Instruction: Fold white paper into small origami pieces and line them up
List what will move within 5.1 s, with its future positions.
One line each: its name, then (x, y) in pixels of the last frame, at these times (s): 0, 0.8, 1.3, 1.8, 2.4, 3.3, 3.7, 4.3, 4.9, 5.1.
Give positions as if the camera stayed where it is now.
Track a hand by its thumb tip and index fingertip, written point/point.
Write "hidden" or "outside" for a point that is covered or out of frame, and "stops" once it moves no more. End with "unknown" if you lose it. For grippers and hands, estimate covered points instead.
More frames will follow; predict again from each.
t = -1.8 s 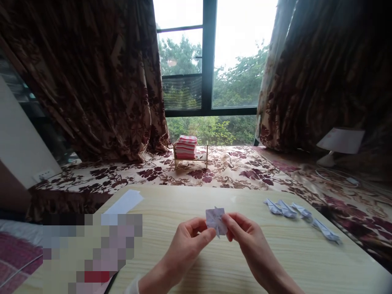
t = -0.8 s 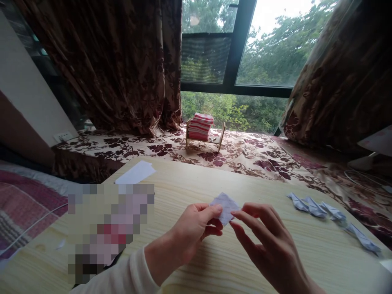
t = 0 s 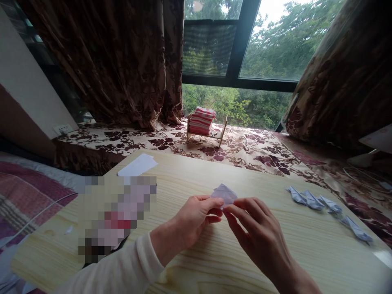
left hand: (229, 201)/(228, 206) (231, 205)/(235, 210) (231, 201)/(231, 209) (234, 204)/(228, 214) (229, 204)/(226, 217) (228, 201)/(231, 214) (228, 206)/(229, 212) (232, 205)/(230, 214) (221, 202)/(222, 213) (228, 204)/(225, 213)
right hand: (231, 214)/(223, 211) (231, 208)/(230, 210) (228, 205)/(235, 218) (229, 206)/(233, 218) (228, 209)/(232, 221) (229, 209)/(233, 217) (231, 207)/(233, 215) (230, 206)/(229, 217) (228, 205)/(223, 203) (228, 205)/(223, 204)

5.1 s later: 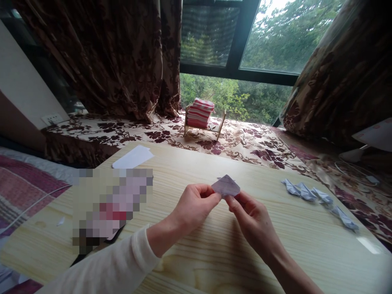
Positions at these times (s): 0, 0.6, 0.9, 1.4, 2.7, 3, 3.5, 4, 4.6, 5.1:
white folded origami paper piece: (226, 186) (224, 192) (226, 189) (220, 198) (226, 203) (224, 207) (221, 209) (222, 208) (224, 199) (224, 205)
left hand: (225, 195)/(222, 204) (222, 200)/(221, 211) (220, 186)/(216, 201) (214, 197)/(210, 212) (225, 201)/(231, 204) (226, 204)/(233, 209) (225, 199)/(229, 210) (224, 199)/(227, 211) (221, 195)/(229, 206) (226, 196)/(230, 205)
right hand: (226, 196)/(221, 195) (220, 199)/(216, 199) (222, 197)/(229, 214) (232, 194)/(228, 200) (234, 202)/(233, 203) (233, 204)/(229, 203) (232, 207)/(222, 202) (233, 207)/(221, 200) (233, 199)/(227, 200) (232, 200)/(230, 203)

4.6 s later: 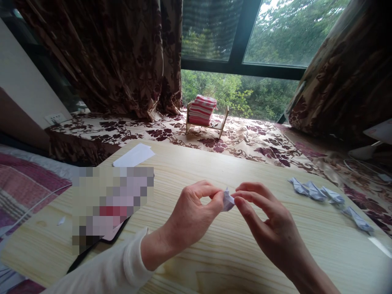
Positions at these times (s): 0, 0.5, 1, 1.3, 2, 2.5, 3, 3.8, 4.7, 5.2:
white folded origami paper piece: (227, 200) (228, 206) (229, 203) (231, 208) (224, 192) (228, 193) (229, 194) (228, 198) (229, 195) (233, 196)
left hand: (225, 195)/(233, 207) (230, 196)/(234, 206) (227, 194)/(232, 208) (231, 198)/(232, 207) (225, 189)/(223, 200) (230, 193)/(229, 204) (227, 201)/(224, 213) (227, 195)/(229, 211) (227, 198)/(229, 212) (226, 196)/(224, 208)
right hand: (238, 200)/(231, 201) (237, 201)/(234, 204) (247, 191)/(237, 204) (238, 197)/(237, 208) (229, 207)/(223, 199) (233, 202)/(230, 201) (234, 201)/(233, 202) (231, 205)/(229, 207) (235, 200)/(232, 202) (233, 200)/(236, 183)

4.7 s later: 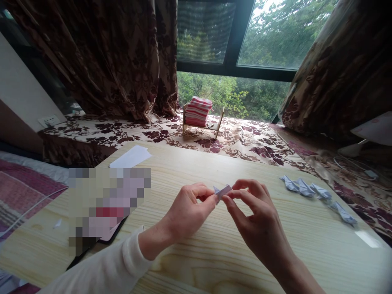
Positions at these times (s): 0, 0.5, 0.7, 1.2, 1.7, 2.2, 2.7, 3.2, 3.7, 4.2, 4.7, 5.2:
white folded origami paper piece: (222, 193) (225, 194) (222, 196) (224, 200) (225, 201) (223, 201) (223, 200) (223, 202) (222, 201) (219, 199) (223, 196) (221, 193)
left hand: (220, 196)/(222, 209) (219, 194)/(217, 206) (216, 188)/(216, 199) (218, 192)/(219, 201) (218, 192)/(220, 203) (220, 191)/(223, 198) (220, 191)/(223, 198) (222, 192)/(223, 199) (221, 195)/(226, 197) (219, 193)/(222, 199) (216, 184)/(219, 193) (220, 192)/(223, 199)
right hand: (227, 198)/(225, 200) (226, 197)/(229, 182) (230, 195)/(231, 181) (229, 194)/(225, 202) (231, 194)/(227, 205) (229, 195)/(225, 206) (230, 194)/(227, 203) (230, 194)/(227, 203) (229, 195)/(224, 205) (221, 201)/(224, 198) (222, 200)/(220, 203) (224, 197)/(223, 197)

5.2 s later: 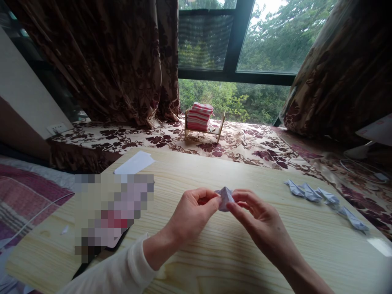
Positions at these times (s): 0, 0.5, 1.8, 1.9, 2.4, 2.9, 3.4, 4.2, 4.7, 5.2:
white folded origami paper piece: (225, 198) (232, 209) (231, 217) (234, 214) (231, 213) (230, 216) (225, 197) (219, 199) (260, 196) (356, 215)
left hand: (224, 198)/(227, 205) (229, 210)/(232, 211) (237, 211)/(235, 231) (233, 207)/(235, 221) (228, 208)/(233, 216) (234, 211)/(231, 219) (225, 196)/(225, 196) (217, 187)/(215, 193) (208, 179)/(211, 181) (225, 196)/(222, 202)
right hand: (228, 203)/(227, 203) (235, 200)/(230, 204) (233, 200)/(233, 214) (236, 197)/(236, 210) (234, 199)/(233, 211) (235, 199)/(235, 211) (229, 201)/(227, 209) (223, 204)/(222, 211) (270, 201)/(267, 215) (357, 215)/(352, 219)

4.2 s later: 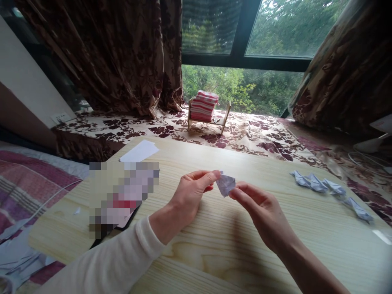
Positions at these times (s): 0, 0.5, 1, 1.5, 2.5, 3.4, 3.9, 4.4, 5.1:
white folded origami paper piece: (225, 185) (266, 183) (361, 205) (355, 201) (343, 195) (344, 199) (360, 203) (361, 202) (327, 186)
left hand: (223, 174)/(221, 179) (214, 165)/(216, 168) (231, 182)/(227, 189) (232, 184)/(225, 198) (231, 185)/(227, 191) (231, 185)/(226, 190) (234, 189)/(229, 192) (204, 187)/(195, 199) (273, 197)/(263, 194)
right hand: (229, 189)/(227, 197) (277, 188)/(271, 202) (362, 205)/(356, 208) unknown

